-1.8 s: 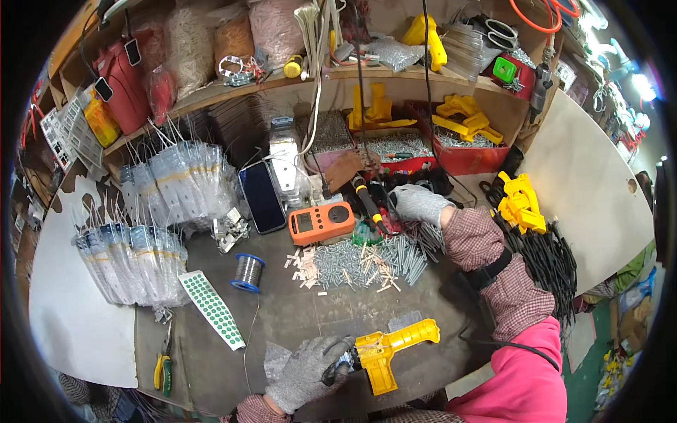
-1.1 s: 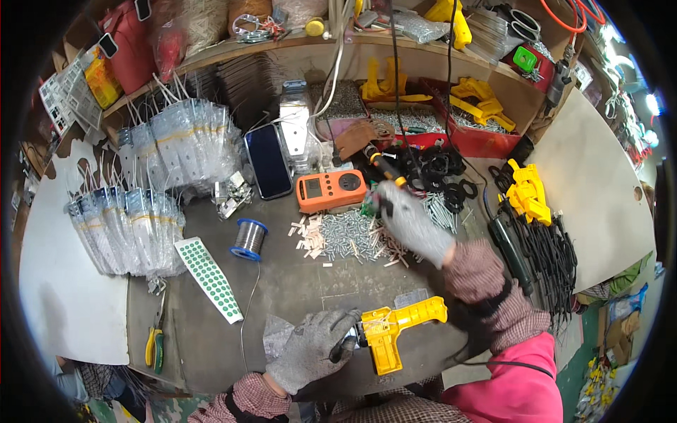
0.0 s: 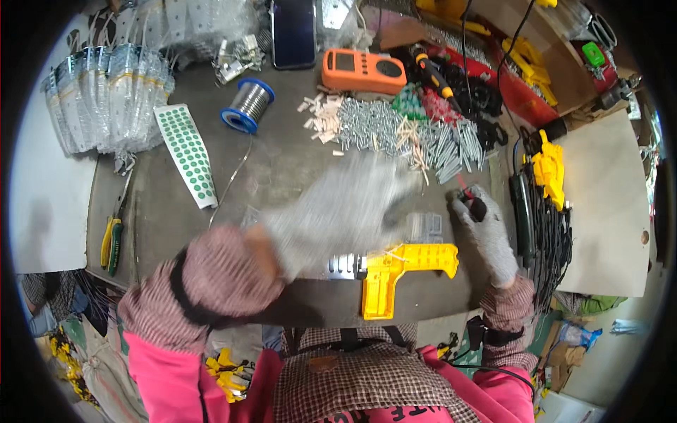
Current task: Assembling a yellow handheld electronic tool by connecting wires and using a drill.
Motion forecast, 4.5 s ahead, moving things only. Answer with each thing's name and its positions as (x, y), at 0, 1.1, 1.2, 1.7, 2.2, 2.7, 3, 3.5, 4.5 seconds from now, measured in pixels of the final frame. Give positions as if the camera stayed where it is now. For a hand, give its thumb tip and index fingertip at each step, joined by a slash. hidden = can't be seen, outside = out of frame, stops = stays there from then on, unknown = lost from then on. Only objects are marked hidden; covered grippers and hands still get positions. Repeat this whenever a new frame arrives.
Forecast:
short red wire: (463, 188) (474, 226) (439, 258) (428, 254) (414, 267) (390, 244) (370, 240) (368, 258) (361, 254)
short green wire: hidden (367, 230) (361, 226) (355, 240) (369, 251) (379, 241) (379, 241) (379, 241) (372, 242)
left hand: (403, 213)/(403, 178) (370, 273)/(379, 256) (370, 259)/(378, 239) (365, 240)/(362, 227) (375, 260)/(370, 241) (363, 304)/(382, 295) (352, 259)/(360, 227) (346, 253)/(335, 207) (344, 255)/(340, 215)
right hand: (459, 200)/(461, 190) (425, 243)/(420, 252) (437, 239)/(423, 259) (399, 264)/(395, 250) (404, 273)/(390, 254) (390, 265)/(386, 253) (378, 253)/(372, 244) (396, 247)/(400, 233) (366, 265)/(372, 257)

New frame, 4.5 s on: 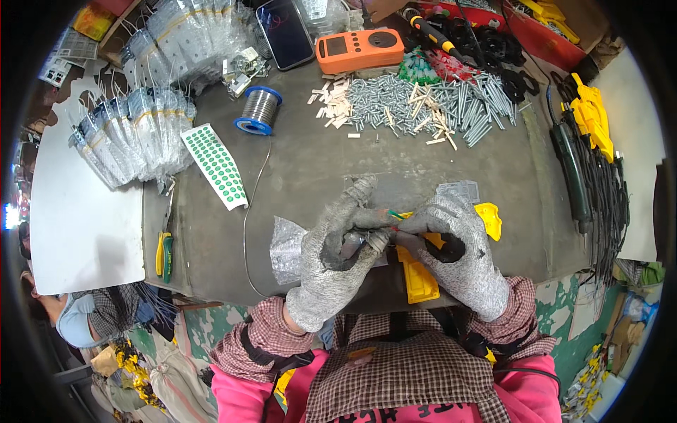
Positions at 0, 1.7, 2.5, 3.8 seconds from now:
short red wire: (396, 229) (417, 225) (411, 219) (420, 223)
short green wire: (397, 215) hidden (416, 223) (404, 225)
left hand: (379, 232)/(369, 191) (374, 235)/(371, 225) (389, 236)/(368, 240) (357, 148)/(343, 134)
right hand: (404, 242)/(407, 232) (401, 242)/(401, 220) stops

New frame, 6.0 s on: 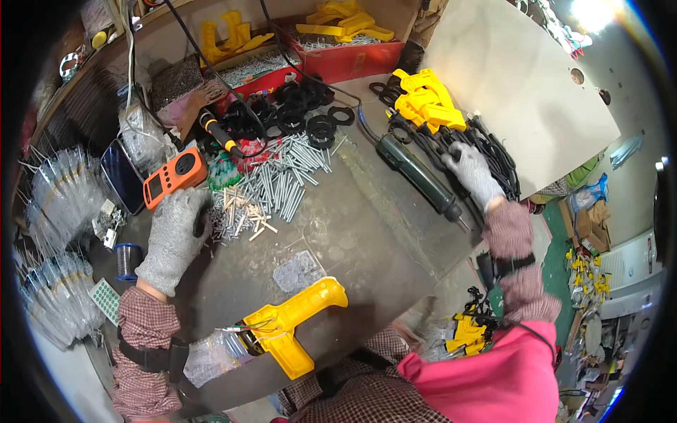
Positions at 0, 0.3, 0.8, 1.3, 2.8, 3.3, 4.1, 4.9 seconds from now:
black power cord: hidden (464, 176) (335, 203) (323, 192) (321, 199) (322, 199) (319, 198) (324, 195)
left hand: (198, 229)/(202, 209) (201, 303)/(199, 292) (205, 347)/(206, 342) (227, 300)/(224, 286) (223, 304)/(221, 287) (228, 305)/(229, 292) (230, 303)/(223, 289) (233, 310)/(228, 293)
right hand: (444, 154)/(453, 147) (439, 135)/(432, 132) (399, 284)/(359, 285) (251, 280)/(250, 277) (243, 292)/(242, 291) (247, 299)/(245, 297) (244, 298)/(242, 289) (250, 298)/(241, 287)

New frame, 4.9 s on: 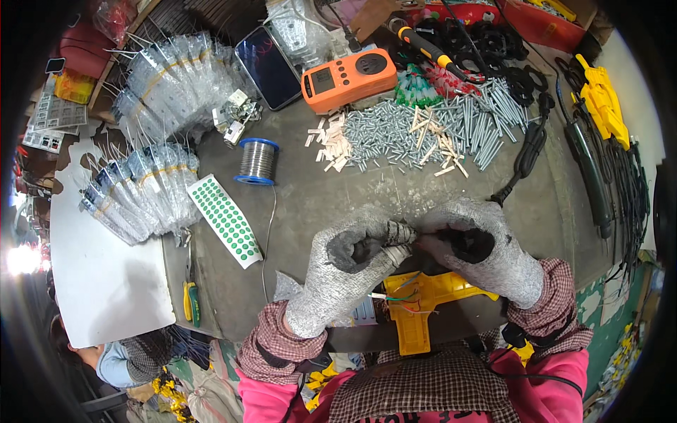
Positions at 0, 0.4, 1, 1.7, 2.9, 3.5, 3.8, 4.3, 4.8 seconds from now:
short green wire: (398, 299) (398, 299) (398, 299) (398, 299) (392, 291) (392, 264) (391, 273) (383, 284) hidden
black power cord: (526, 159) (520, 159) (517, 159) (518, 159) (511, 196) stops
left hand: (397, 252)/(399, 229) (398, 252)/(400, 238) (409, 253)/(413, 233) (375, 221)/(369, 208) (356, 244)/(351, 233) (407, 314)/(398, 296) (386, 290)/(388, 271) (378, 283)/(382, 264) (388, 295)/(393, 273)
right hand: (424, 245)/(420, 228) (431, 244)/(423, 222) (441, 237)/(420, 197) (439, 218)/(434, 218) (411, 280)/(400, 276) (403, 262)/(401, 264) (402, 273)/(402, 268) (402, 284)/(399, 274) (414, 255)/(403, 250)

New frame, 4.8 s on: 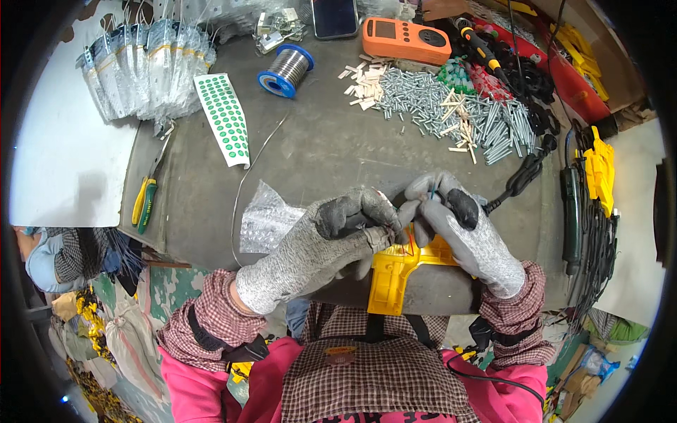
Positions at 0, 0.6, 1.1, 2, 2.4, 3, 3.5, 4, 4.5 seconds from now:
left hand: (386, 234)/(394, 216) (387, 228)/(387, 194) (387, 231)/(392, 210) (394, 231)/(392, 200) (397, 236)/(396, 214) (398, 242)/(401, 200) (402, 253)/(407, 175) (400, 234)/(416, 175) (390, 225)/(401, 172)
right hand: (420, 204)/(406, 199) (406, 214)/(404, 206) (410, 235)/(413, 218) (416, 214)/(412, 210) (414, 232)/(413, 221) (412, 234)/(413, 230) (414, 243)/(414, 232) (417, 247)/(419, 212) (411, 242)/(415, 218)

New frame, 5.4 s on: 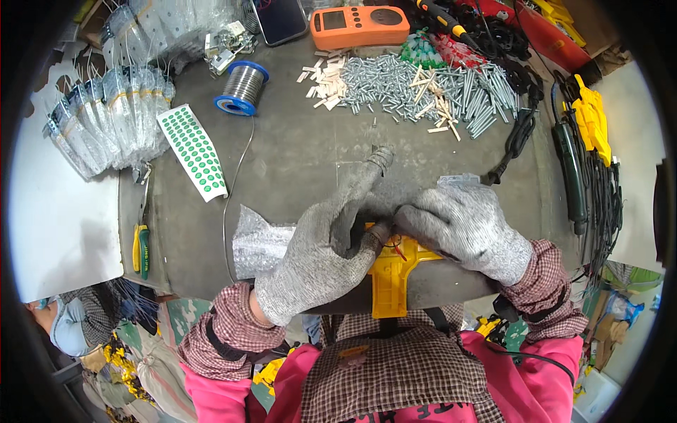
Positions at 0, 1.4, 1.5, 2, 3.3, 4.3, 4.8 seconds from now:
short red wire: (400, 252) hidden hidden (374, 222) hidden hidden hidden
left hand: (378, 233)/(384, 167) (368, 234)/(398, 211) (372, 234)/(390, 199) (385, 230)/(377, 212) (387, 246)/(375, 247) (334, 152)/(335, 140) (374, 233)/(375, 211)
right hand: (413, 239)/(402, 217) (457, 227)/(437, 201) (441, 222)/(429, 203) (407, 225)/(396, 222) (404, 242)/(401, 228) (401, 233)/(395, 219) (405, 228)/(396, 220)

